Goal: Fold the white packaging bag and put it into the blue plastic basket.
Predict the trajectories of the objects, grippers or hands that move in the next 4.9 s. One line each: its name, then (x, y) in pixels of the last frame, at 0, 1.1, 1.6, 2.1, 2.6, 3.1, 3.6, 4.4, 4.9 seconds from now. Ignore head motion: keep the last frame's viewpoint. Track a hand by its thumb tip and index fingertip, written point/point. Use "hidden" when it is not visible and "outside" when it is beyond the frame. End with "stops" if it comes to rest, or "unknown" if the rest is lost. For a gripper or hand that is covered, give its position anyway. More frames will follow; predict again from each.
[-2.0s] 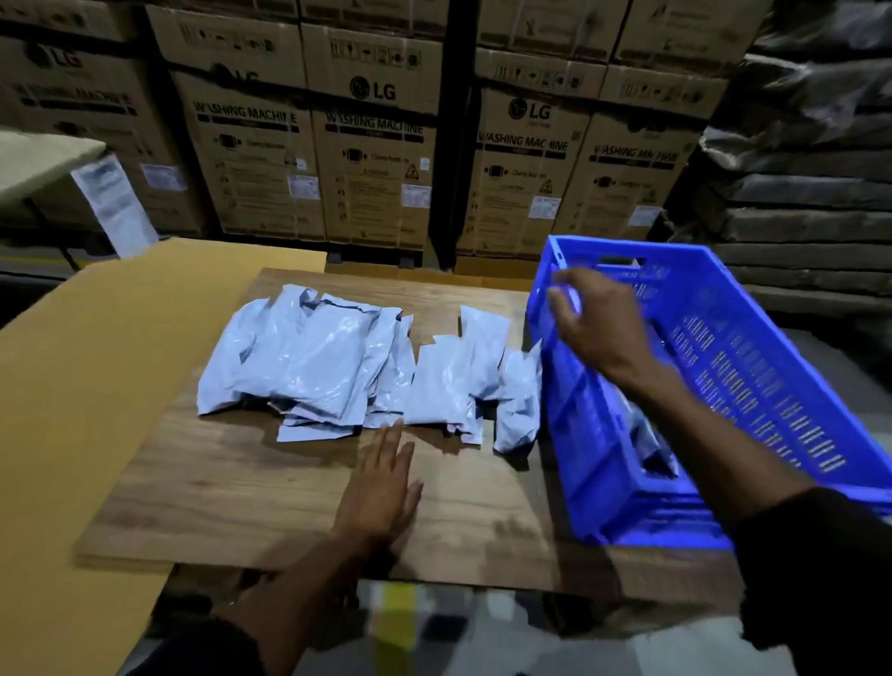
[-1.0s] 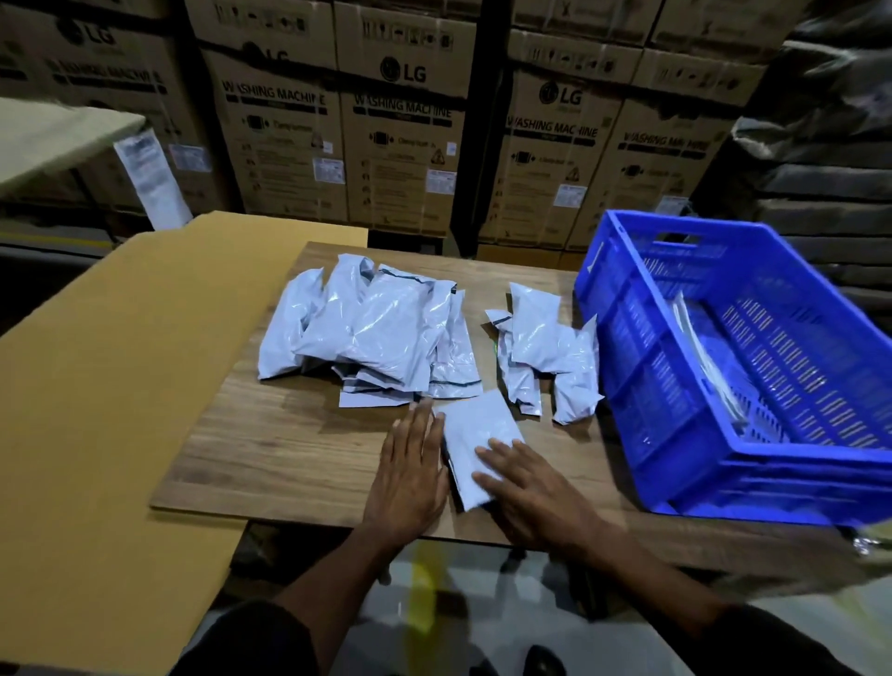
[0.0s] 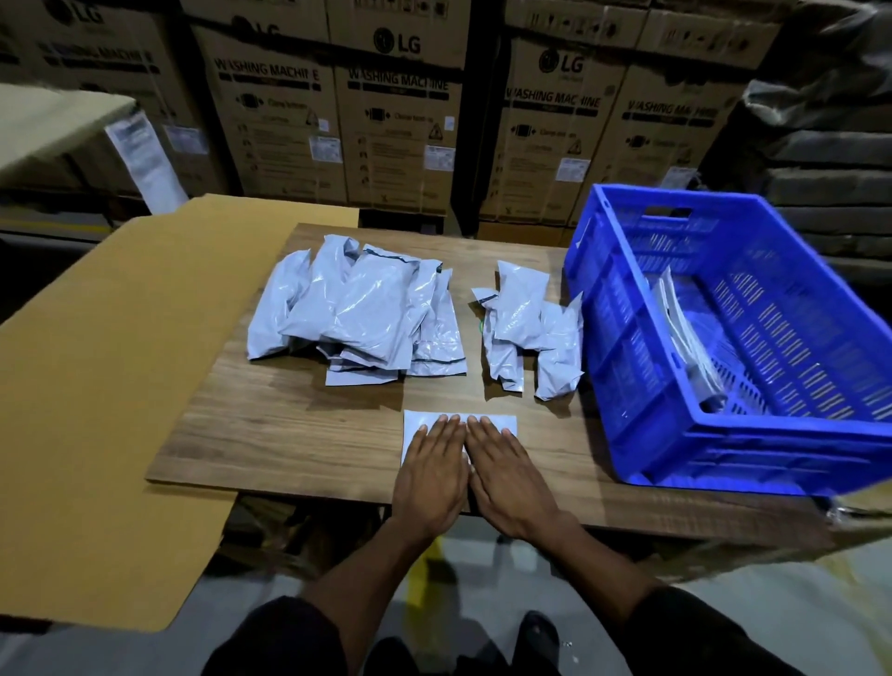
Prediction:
left hand: (460, 459)/(458, 433) (458, 463)/(431, 431) (462, 428)/(453, 406) (434, 452)/(428, 425) (435, 450)/(420, 425) (411, 448)/(427, 426) (434, 447)/(436, 417) (446, 447)/(450, 422) (443, 452)/(442, 416)
right hand: (473, 468)/(469, 433) (476, 454)/(489, 417) (449, 475)/(443, 422) (465, 460)/(484, 418) (471, 477)/(464, 444) (475, 479)/(461, 476) (503, 438)/(479, 432) (461, 447)/(462, 418) (466, 451)/(465, 412)

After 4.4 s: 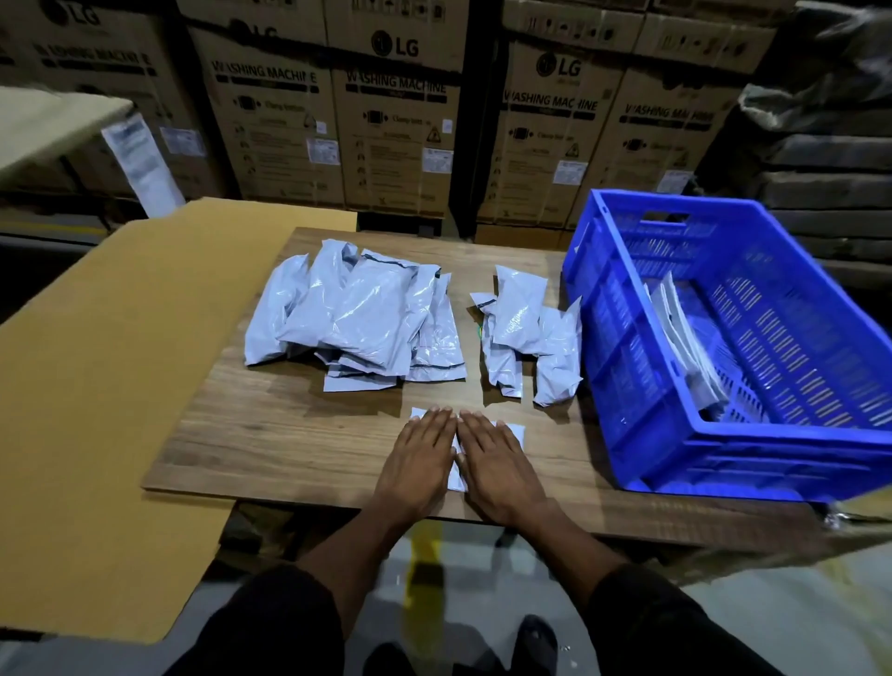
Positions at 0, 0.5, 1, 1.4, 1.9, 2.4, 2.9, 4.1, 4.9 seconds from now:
small white packaging bag: (463, 449) (458, 452) (462, 454) (468, 456) (459, 452) (454, 452) (463, 451) (465, 447) (484, 391)
left hand: (445, 454)/(449, 428) (441, 459)/(440, 422) (427, 464)/(428, 425) (414, 466)/(418, 422) (441, 454)/(444, 428) (400, 481)/(440, 423) (450, 452)/(455, 422) (438, 470)/(427, 416) (445, 424)/(427, 381)
right hand: (460, 454)/(461, 424) (464, 458)/(464, 418) (486, 460)/(489, 421) (513, 467)/(515, 424) (460, 462)/(463, 421) (485, 469)/(476, 431) (470, 473)/(466, 436) (465, 474)/(471, 474) (516, 434)/(492, 420)

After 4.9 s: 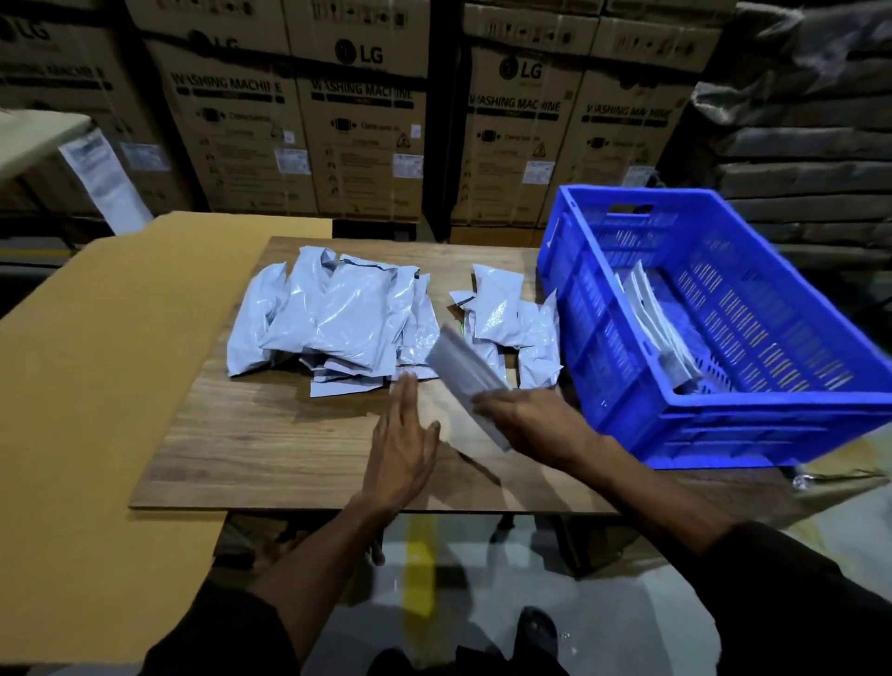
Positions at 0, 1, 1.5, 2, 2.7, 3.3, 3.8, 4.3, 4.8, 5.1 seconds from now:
small white packaging bag: (470, 383) (692, 311) (679, 328) (674, 323) stops
long white packaging bag: (496, 304) (496, 304) (496, 304) (496, 304) (497, 304) (446, 395) (461, 446) stops
left hand: (434, 419)/(413, 378) (507, 452)/(492, 427) (509, 454)/(495, 427) (488, 454)/(478, 432) (434, 440)/(432, 416) (436, 432)/(399, 385) (455, 462)/(440, 425) (455, 452)/(447, 423) stops
right hand: (503, 423)/(479, 411) (699, 338)/(687, 336) (670, 330)/(672, 281) (679, 271)/(690, 260) (470, 314)/(499, 292) (487, 444)/(469, 396) (505, 479)/(466, 442) (473, 460)/(469, 426) stops

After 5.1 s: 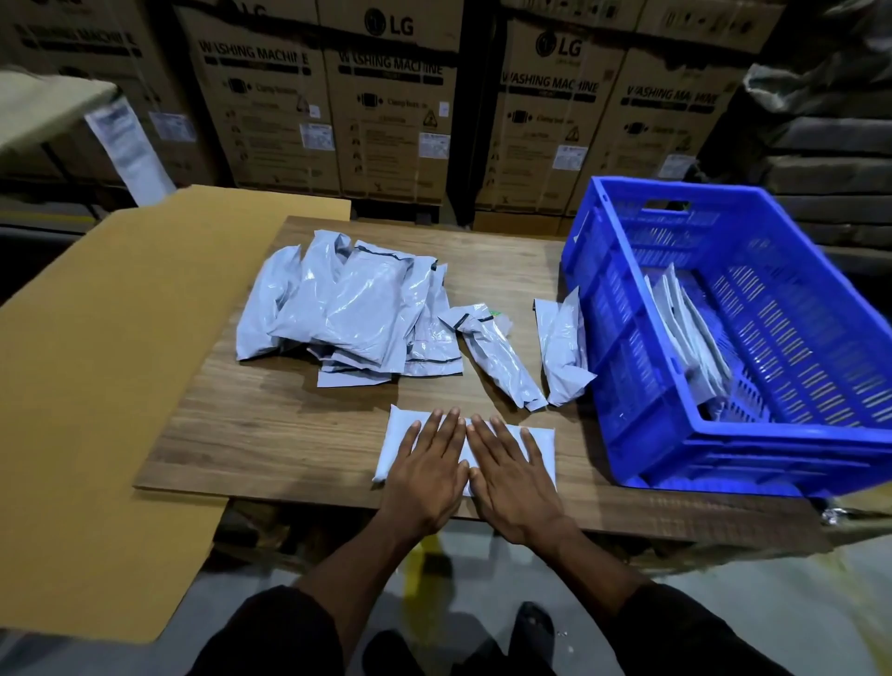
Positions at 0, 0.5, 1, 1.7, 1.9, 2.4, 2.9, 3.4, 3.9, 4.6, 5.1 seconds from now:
long white packaging bag: (466, 452) (462, 454) (464, 456) (462, 454) (465, 453) (462, 446) (438, 422) (449, 462) (441, 457) stops
left hand: (461, 461)/(458, 424) (450, 476)/(417, 426) (473, 440)/(471, 413) (425, 460)/(413, 420) (422, 455)/(410, 415) (413, 467)/(423, 441) (401, 429)/(386, 377) (432, 466)/(430, 434) (446, 438)/(447, 411) (423, 458)/(405, 421) (423, 443)/(415, 412)
right hand: (478, 470)/(475, 431) (483, 475)/(496, 430) (454, 491)/(458, 440) (493, 474)/(514, 427) (474, 501)/(482, 467) (472, 472)/(470, 464) (466, 466)/(456, 464) (487, 427)/(467, 423) (444, 475)/(443, 429) (457, 478)/(476, 434) (465, 469)/(478, 432)

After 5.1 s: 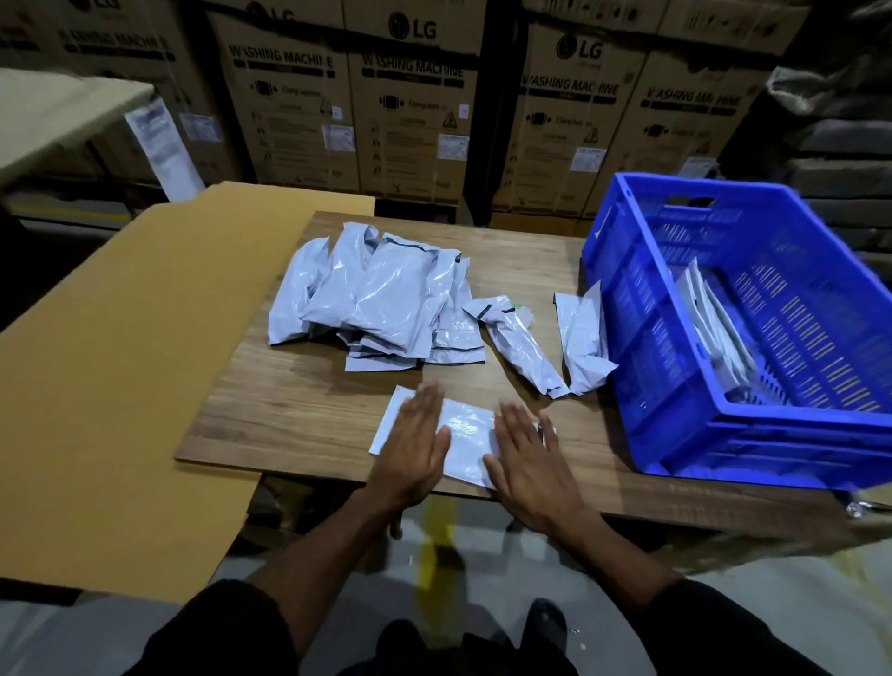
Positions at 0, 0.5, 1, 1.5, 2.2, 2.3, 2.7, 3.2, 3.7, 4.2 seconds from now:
long white packaging bag: (464, 440) (463, 440) (468, 442) (468, 426) (479, 394) (514, 380) (700, 251) (786, 310) (745, 333) (744, 329)
left hand: (449, 426)/(440, 398) (451, 436)/(448, 408) (435, 441)/(427, 404) (443, 459)/(441, 412) (438, 394)/(424, 343) (452, 410)/(434, 366) (527, 447)/(504, 410) (548, 431)/(526, 379) (547, 429)/(528, 379) (521, 425)/(501, 386)
right hand: (489, 452)/(500, 419) (464, 464)/(474, 421) (490, 477)/(508, 427) (480, 454)/(483, 450) (509, 426)/(486, 408) (545, 410)/(509, 388) (715, 274)/(694, 245) (790, 317)/(763, 303) (748, 334)/(722, 297) (656, 227)/(649, 214)

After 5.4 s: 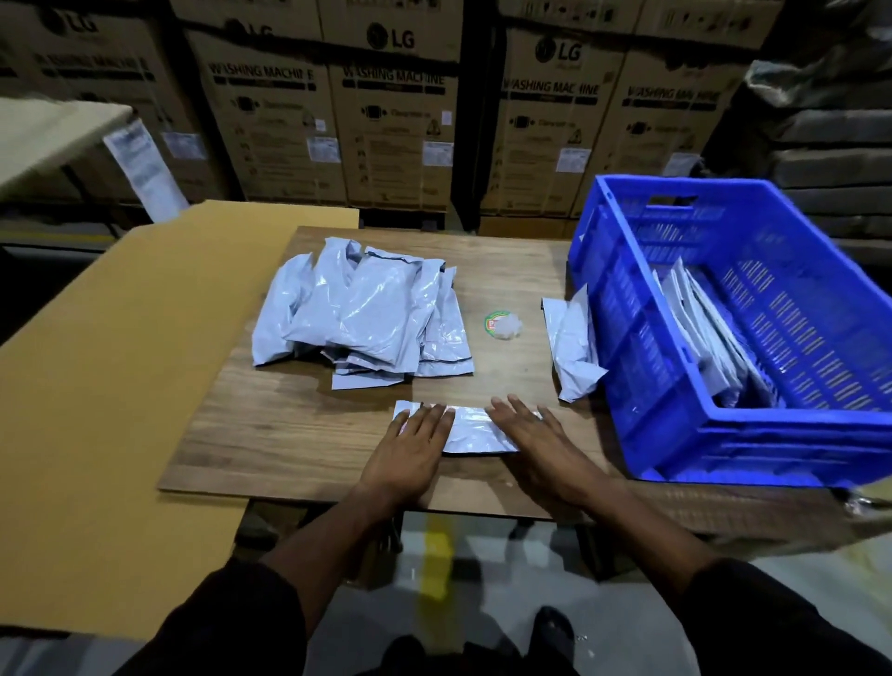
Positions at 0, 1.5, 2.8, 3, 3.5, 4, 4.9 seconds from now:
crumpled white packaging bag with black strip: (471, 428) (470, 445) (468, 445) (466, 446) (468, 446) (464, 444) (473, 435)
left hand: (426, 455)/(442, 422) (463, 454)/(457, 425) (451, 431)/(452, 408) (444, 434)/(444, 412) (440, 450)/(420, 416) (440, 455)/(439, 427) (416, 477)/(425, 435)
right hand: (519, 451)/(491, 408) (479, 454)/(480, 423) (454, 483)/(452, 434) (460, 459)/(463, 427) (494, 459)/(513, 415) (456, 468)/(472, 429) (482, 481)/(463, 459)

